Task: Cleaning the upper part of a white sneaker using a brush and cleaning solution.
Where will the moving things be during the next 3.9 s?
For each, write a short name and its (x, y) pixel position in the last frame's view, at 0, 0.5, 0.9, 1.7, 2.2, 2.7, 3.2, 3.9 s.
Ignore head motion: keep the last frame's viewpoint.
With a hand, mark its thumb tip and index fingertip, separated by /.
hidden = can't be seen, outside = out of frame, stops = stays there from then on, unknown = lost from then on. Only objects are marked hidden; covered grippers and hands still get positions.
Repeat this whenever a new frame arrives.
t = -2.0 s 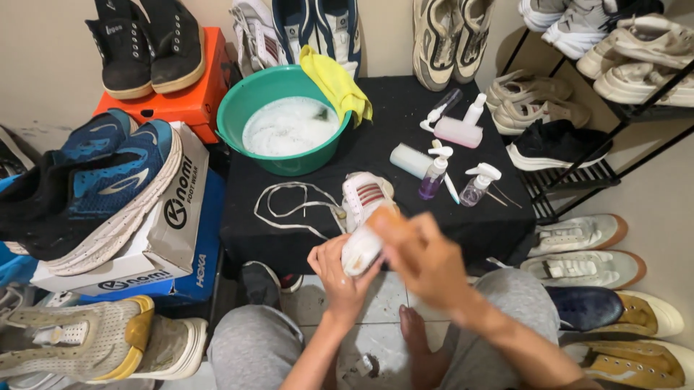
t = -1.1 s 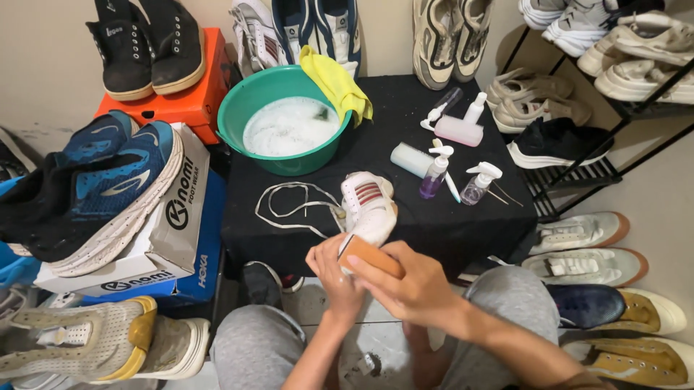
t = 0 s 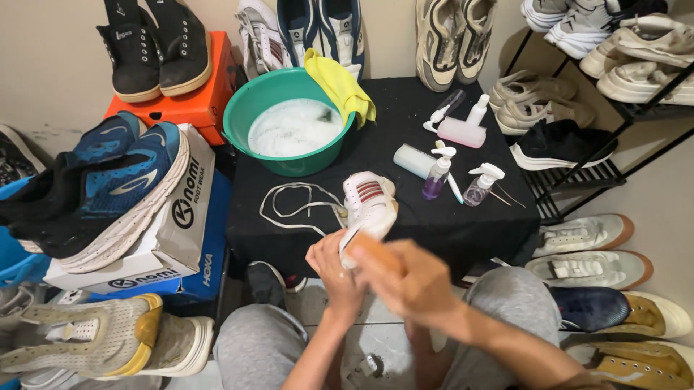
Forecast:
wooden-backed shoe brush: (374, 253) (376, 243) (371, 261) (363, 275) (368, 268) (377, 251) (360, 279) (374, 252)
left hand: (383, 259)/(348, 232) (372, 253)/(352, 234) (382, 259)/(353, 234) (384, 257)/(354, 234) (375, 254)/(350, 231) (370, 256)/(346, 230) (377, 253)/(347, 231) (380, 249)/(347, 234)
right hand: (372, 271)/(358, 252) (374, 269)/(359, 246) (370, 283)/(356, 264) (368, 294)/(349, 273) (369, 285)/(353, 268) (372, 274)/(358, 259) (369, 293)/(348, 277) (369, 274)/(359, 259)

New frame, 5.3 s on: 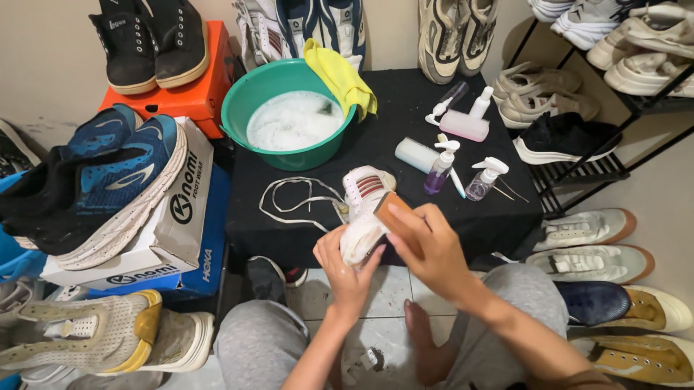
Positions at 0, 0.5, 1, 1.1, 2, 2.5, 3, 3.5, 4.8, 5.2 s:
wooden-backed shoe brush: (397, 214) (387, 237) (377, 255) (385, 241) (397, 217) (398, 219) (384, 238) (368, 274) (387, 236) (387, 238)
left hand: (386, 246)/(349, 230) (386, 246)/(350, 232) (378, 252)/(351, 230) (380, 253)/(349, 227) (383, 252)/(349, 227) (383, 252)/(350, 228) (390, 258)/(351, 231) (383, 254)/(355, 232) (386, 259)/(355, 232) (389, 260)/(356, 232)
right hand: (387, 244)/(383, 215) (377, 261)/(372, 235) (372, 271)/(365, 250) (381, 257)/(377, 233) (391, 242)/(391, 209) (391, 246)/(391, 212) (380, 261)/(373, 237) (366, 289)/(352, 268) (379, 258)/(368, 235) (381, 262)/(371, 237)

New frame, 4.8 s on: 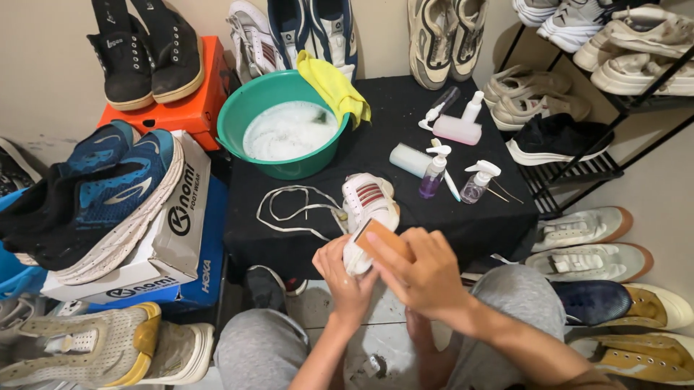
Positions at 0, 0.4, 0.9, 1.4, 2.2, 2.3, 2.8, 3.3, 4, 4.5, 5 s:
wooden-backed shoe brush: (383, 241) (382, 243) (370, 269) (368, 274) (371, 273) (382, 248) (383, 243) (371, 268) (373, 264) (365, 275) (375, 257)
right hand: (376, 263)/(363, 241) (378, 267)/(366, 242) (368, 288)/(353, 266) (367, 288)/(354, 270) (372, 283)/(356, 267) (380, 267)/(367, 245) (379, 269)/(369, 243) (367, 286)/(354, 265) (371, 285)/(356, 263) (365, 289)/(350, 271) (372, 276)/(358, 256)

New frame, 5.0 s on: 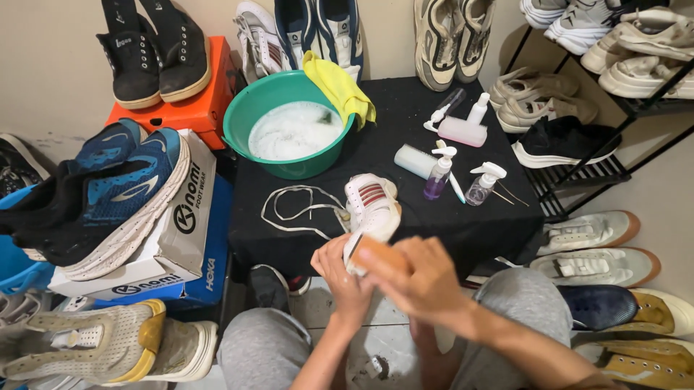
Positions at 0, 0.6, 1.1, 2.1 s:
wooden-backed shoe brush: (378, 256) (373, 269) (363, 283) (366, 277)
right hand: (376, 274)/(362, 254) (369, 287)/(354, 268) (366, 300)/(346, 280) (374, 291)/(349, 272)

